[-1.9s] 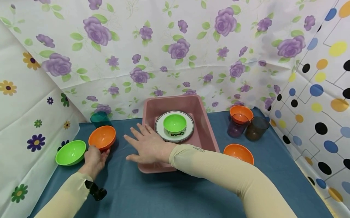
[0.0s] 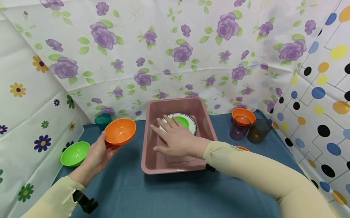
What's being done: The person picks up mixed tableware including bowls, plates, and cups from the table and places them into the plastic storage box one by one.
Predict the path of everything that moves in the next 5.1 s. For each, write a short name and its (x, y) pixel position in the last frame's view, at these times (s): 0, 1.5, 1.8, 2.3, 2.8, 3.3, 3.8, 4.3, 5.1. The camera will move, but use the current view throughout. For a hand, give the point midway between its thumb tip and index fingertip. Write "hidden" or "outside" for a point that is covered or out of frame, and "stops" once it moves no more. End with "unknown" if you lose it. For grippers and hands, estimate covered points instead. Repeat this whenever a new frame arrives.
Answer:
orange plastic bowl: (120, 132) (175, 135) (176, 136) (178, 135) (177, 136) (177, 137) (178, 133) (181, 119) (177, 117)
left hand: (108, 130) (163, 130) (165, 130) (166, 130) (166, 131) (166, 132) (164, 131) (167, 133) unknown
right hand: (151, 136) (201, 139) (199, 131) (189, 128) (184, 132) (185, 133) (185, 129) (189, 117) (183, 115)

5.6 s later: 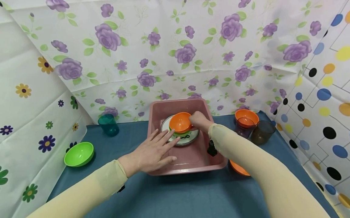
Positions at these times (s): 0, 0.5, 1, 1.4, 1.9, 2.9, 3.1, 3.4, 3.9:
right hand: (187, 120) (189, 122) (189, 121) (188, 118) (185, 121) (191, 144) (188, 144) (179, 144) (159, 145)

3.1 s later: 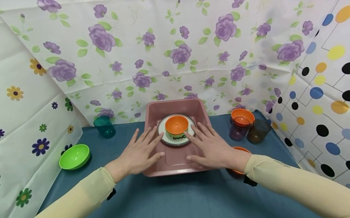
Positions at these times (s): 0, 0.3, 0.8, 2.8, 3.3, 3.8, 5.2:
left hand: (162, 143) (153, 142) (130, 142) (65, 157) unknown
right hand: (184, 144) (175, 145) (155, 146) (106, 162) (105, 165) (103, 162) unknown

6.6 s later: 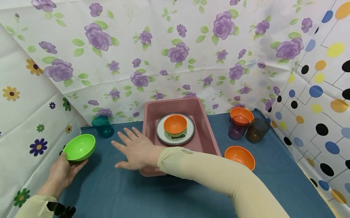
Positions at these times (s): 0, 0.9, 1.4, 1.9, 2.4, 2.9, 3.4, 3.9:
green plastic bowl: (79, 148) (113, 136) (138, 132) (169, 131) (171, 132) stops
left hand: (69, 148) (104, 133) (128, 125) (159, 126) (161, 126) stops
right hand: (113, 153) (155, 132) (185, 131) unknown

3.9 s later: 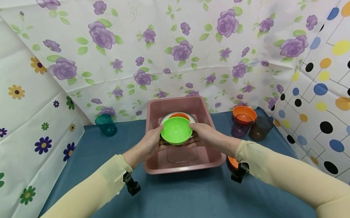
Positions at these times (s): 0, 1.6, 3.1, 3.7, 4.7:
green plastic bowl: (177, 131) (186, 122) (179, 113) (179, 117) (178, 121)
left hand: (167, 125) (169, 142) (173, 135) (174, 136) unknown
right hand: (183, 127) (191, 119) (184, 113) (189, 115) (188, 118)

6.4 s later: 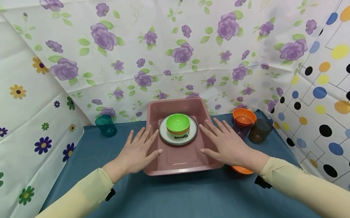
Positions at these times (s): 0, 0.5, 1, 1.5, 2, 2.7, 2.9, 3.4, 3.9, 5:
orange plastic bowl: (242, 170) (242, 170) (242, 170) (242, 170) (242, 170) (242, 170) (242, 170) (242, 170) (235, 160) (244, 154)
right hand: (198, 138) (204, 136) (225, 136) (240, 141) (245, 143) (248, 152) (246, 154) (244, 156) (243, 155) (252, 147)

